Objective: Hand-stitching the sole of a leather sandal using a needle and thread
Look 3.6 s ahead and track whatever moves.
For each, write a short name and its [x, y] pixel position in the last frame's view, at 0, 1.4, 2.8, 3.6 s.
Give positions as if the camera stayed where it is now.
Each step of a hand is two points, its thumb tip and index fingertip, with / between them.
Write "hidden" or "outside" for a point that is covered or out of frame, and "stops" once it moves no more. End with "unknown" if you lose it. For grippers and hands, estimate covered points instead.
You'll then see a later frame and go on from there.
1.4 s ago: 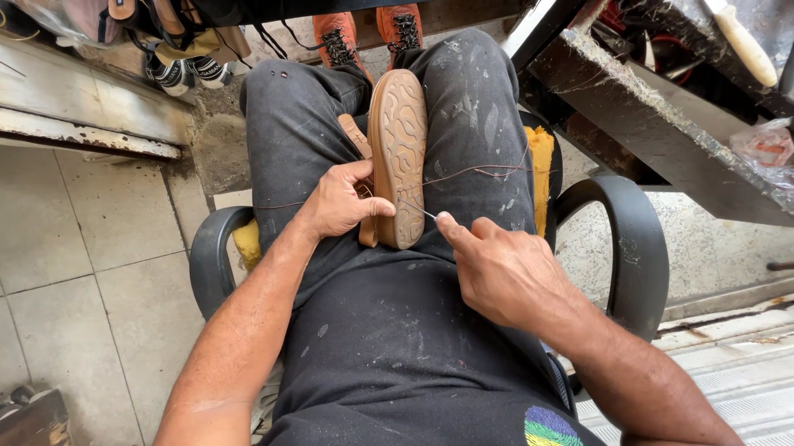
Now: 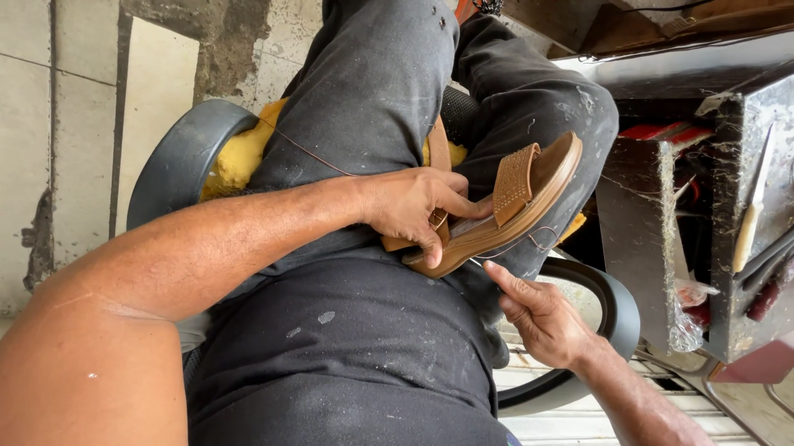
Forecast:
brown leather sandal: [502, 213] [493, 203] [492, 240] [487, 234]
stitching awl needle: [479, 263] [473, 247] hidden hidden
brown stitching thread: [531, 237] [530, 232] [570, 243] [595, 273]
left hand: [432, 269]/[497, 213] [438, 248]/[461, 178] [463, 272]/[482, 213] [462, 284]/[489, 198]
right hand: [505, 302]/[489, 265] [492, 287]/[476, 246] [505, 269]/[503, 259] [517, 274]/[505, 268]

